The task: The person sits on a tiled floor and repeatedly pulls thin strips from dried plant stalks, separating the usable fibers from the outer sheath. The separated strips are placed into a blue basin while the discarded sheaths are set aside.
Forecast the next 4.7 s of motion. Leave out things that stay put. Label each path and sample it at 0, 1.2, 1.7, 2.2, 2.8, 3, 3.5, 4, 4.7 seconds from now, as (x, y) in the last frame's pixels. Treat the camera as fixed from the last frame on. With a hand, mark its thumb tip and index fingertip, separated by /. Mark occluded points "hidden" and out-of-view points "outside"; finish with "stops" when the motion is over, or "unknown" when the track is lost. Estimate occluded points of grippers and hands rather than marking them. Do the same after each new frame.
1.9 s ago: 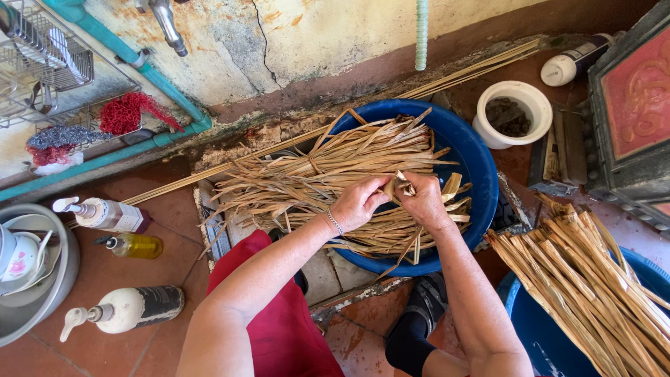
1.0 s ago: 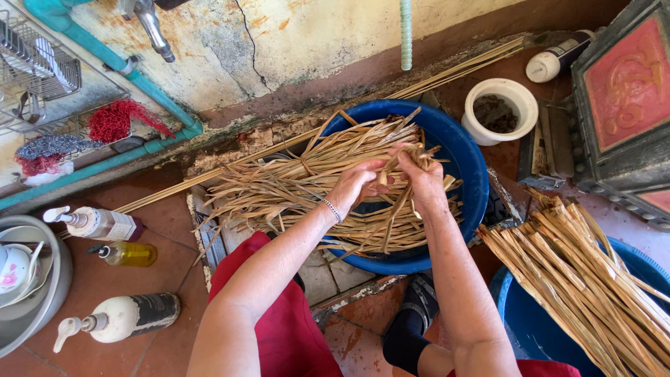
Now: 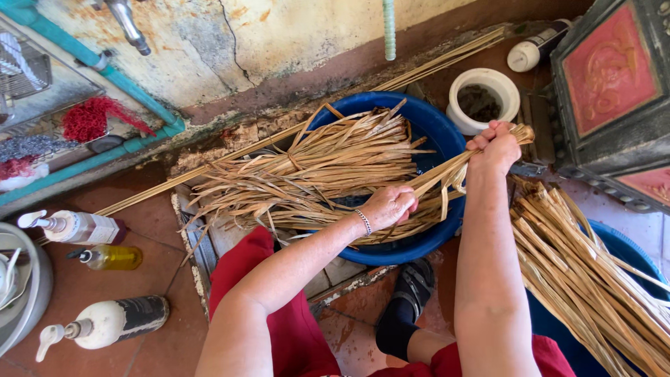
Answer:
bundle of dried plant strips: (445, 173) (520, 189) (497, 194) (452, 178) (446, 164) (449, 187) (444, 150) (413, 162) (407, 161)
left hand: (411, 197)/(411, 211) (365, 201)/(367, 191) (377, 177)/(374, 176) (381, 196)/(385, 190) (348, 165)/(345, 145) (333, 144)/(334, 134) (332, 154)/(334, 159) (337, 158)/(340, 149) (353, 168)/(348, 162)
right hand: (506, 123)/(500, 125) (617, 130)/(594, 142) (519, 127)/(513, 135) (486, 122)/(480, 112) (422, 128)/(416, 126) (401, 151)/(400, 154) (394, 158)/(389, 148) (389, 168)/(388, 167) (387, 167)/(387, 164)

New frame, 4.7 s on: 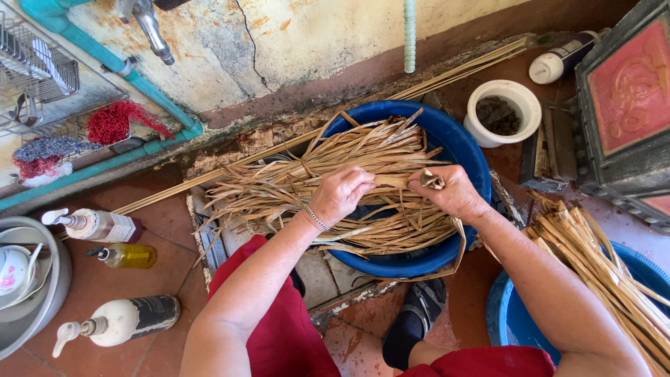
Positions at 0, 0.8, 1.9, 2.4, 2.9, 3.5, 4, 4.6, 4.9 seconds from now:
bundle of dried plant strips: (431, 181) (406, 189) (436, 173) (474, 142) (499, 159) (516, 174) (527, 191) (509, 198) (475, 184)
left hand: (375, 186)/(371, 180) (390, 194)/(395, 177) (406, 171)/(410, 171) (459, 150)/(460, 168) (460, 202)/(460, 218) (410, 269)/(406, 286) (370, 218)/(373, 214) (396, 181)/(397, 182) (419, 186)/(425, 178)
right hand: (410, 186)/(410, 183) (402, 189)/(400, 180) (436, 124)/(425, 122) (508, 87)/(493, 98) (603, 80)/(586, 91) (652, 117)/(640, 112) (641, 119)/(622, 131) (511, 126)/(503, 141) (490, 123)/(474, 125)

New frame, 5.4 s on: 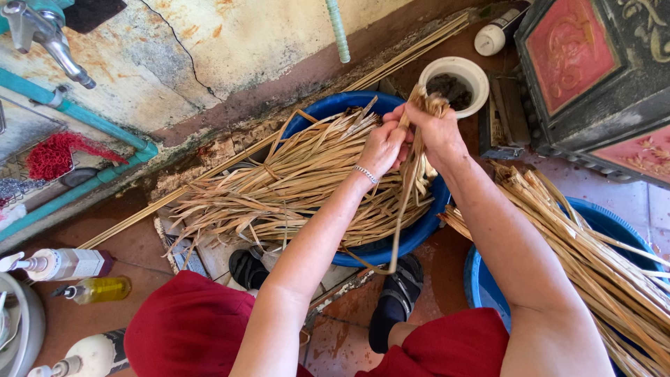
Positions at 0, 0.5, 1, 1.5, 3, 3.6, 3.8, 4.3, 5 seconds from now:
bundle of dried plant strips: (416, 157) (443, 139) (469, 152) (482, 159) (417, 152) (445, 120) (447, 137) (457, 143) (484, 130)
left hand: (403, 128)/(411, 141) (422, 160)/(428, 175) (399, 230)/(399, 248) (360, 250)/(359, 261) (386, 160)/(396, 165) (430, 128)/(433, 145) (431, 150)/(435, 166) (405, 202)/(407, 218) (339, 222)/(341, 217)
right hand: (410, 102)/(403, 111) (477, 64)/(470, 74) (562, 84)/(550, 79) (586, 91)/(575, 90) (399, 104)/(393, 106) (464, 66)/(456, 75) (477, 70)/(471, 76) (511, 70)/(506, 70) (550, 81)/(546, 88)

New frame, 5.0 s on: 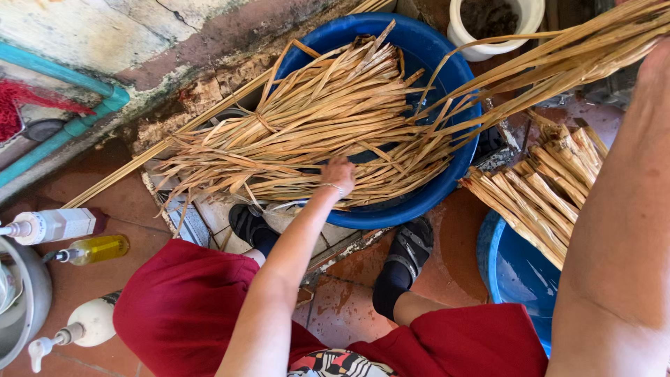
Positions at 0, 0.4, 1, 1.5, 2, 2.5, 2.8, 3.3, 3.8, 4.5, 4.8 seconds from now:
bundle of dried plant strips: (544, 71) (516, 100) (424, 142) (467, 101) (425, 114) (467, 98) (493, 96) (538, 92) (547, 100) (524, 113) (456, 138)
left hand: (351, 175)/(354, 169) (355, 167)/(355, 169) (376, 149)/(385, 130) (380, 170)/(389, 165) (418, 82)/(420, 79) (429, 130)/(429, 147) (425, 164)/(424, 182) (389, 191)/(386, 200) (345, 160)/(341, 141) (331, 166)/(330, 168) (334, 140)/(338, 139)
right hand: outside/(652, 10) (605, 7)/(607, 18) (405, 91)/(391, 104) (497, 26)/(488, 21) (418, 62)/(409, 62) (492, 16)/(486, 21) (567, 6)/(565, 5) outside (669, 12)/(652, 35) (589, 12)/(580, 31) (442, 77)/(439, 80)

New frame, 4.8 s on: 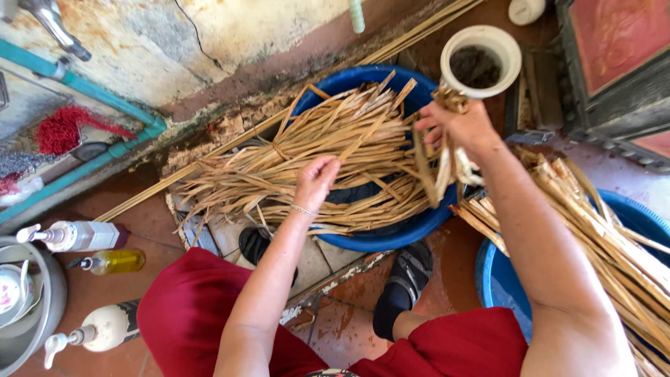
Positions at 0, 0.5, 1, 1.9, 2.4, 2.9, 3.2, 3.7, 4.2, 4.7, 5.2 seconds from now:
bundle of dried plant strips: (444, 157) (435, 143) (441, 118) (484, 119) (414, 97) (432, 105) (372, 178) (368, 203) (398, 156) (365, 88) (322, 62)
left hand: (336, 162)/(340, 162) (397, 134)/(406, 136) (426, 126)/(429, 142) (392, 216)/(390, 211) (425, 168)/(415, 114) (351, 161)/(341, 143) (337, 179)/(342, 169) (343, 199)/(342, 186) (390, 183)/(367, 123) (381, 64)/(378, 63) unknown
right hand: (428, 106)/(426, 109) (418, 93)/(417, 90) (449, 68)/(448, 68) (552, 29)/(542, 36) outside/(438, 6) unknown

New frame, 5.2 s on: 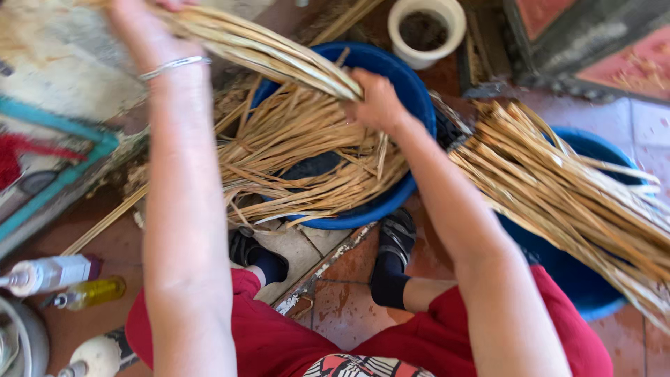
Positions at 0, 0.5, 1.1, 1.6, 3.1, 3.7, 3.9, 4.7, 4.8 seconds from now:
bundle of dried plant strips: (272, 54) (525, 116) (546, 185) stops
dried plant strip: hidden hidden hidden hidden (350, 177) (367, 189) (365, 184) (344, 182) (344, 188)
right hand: (342, 102)/(343, 84) outside (568, 242)/(623, 192) (508, 210)/(529, 168) (371, 171)/(358, 179) (386, 155)/(376, 153) (373, 165)/(365, 163) (363, 166)/(361, 159) (362, 157)/(353, 157)

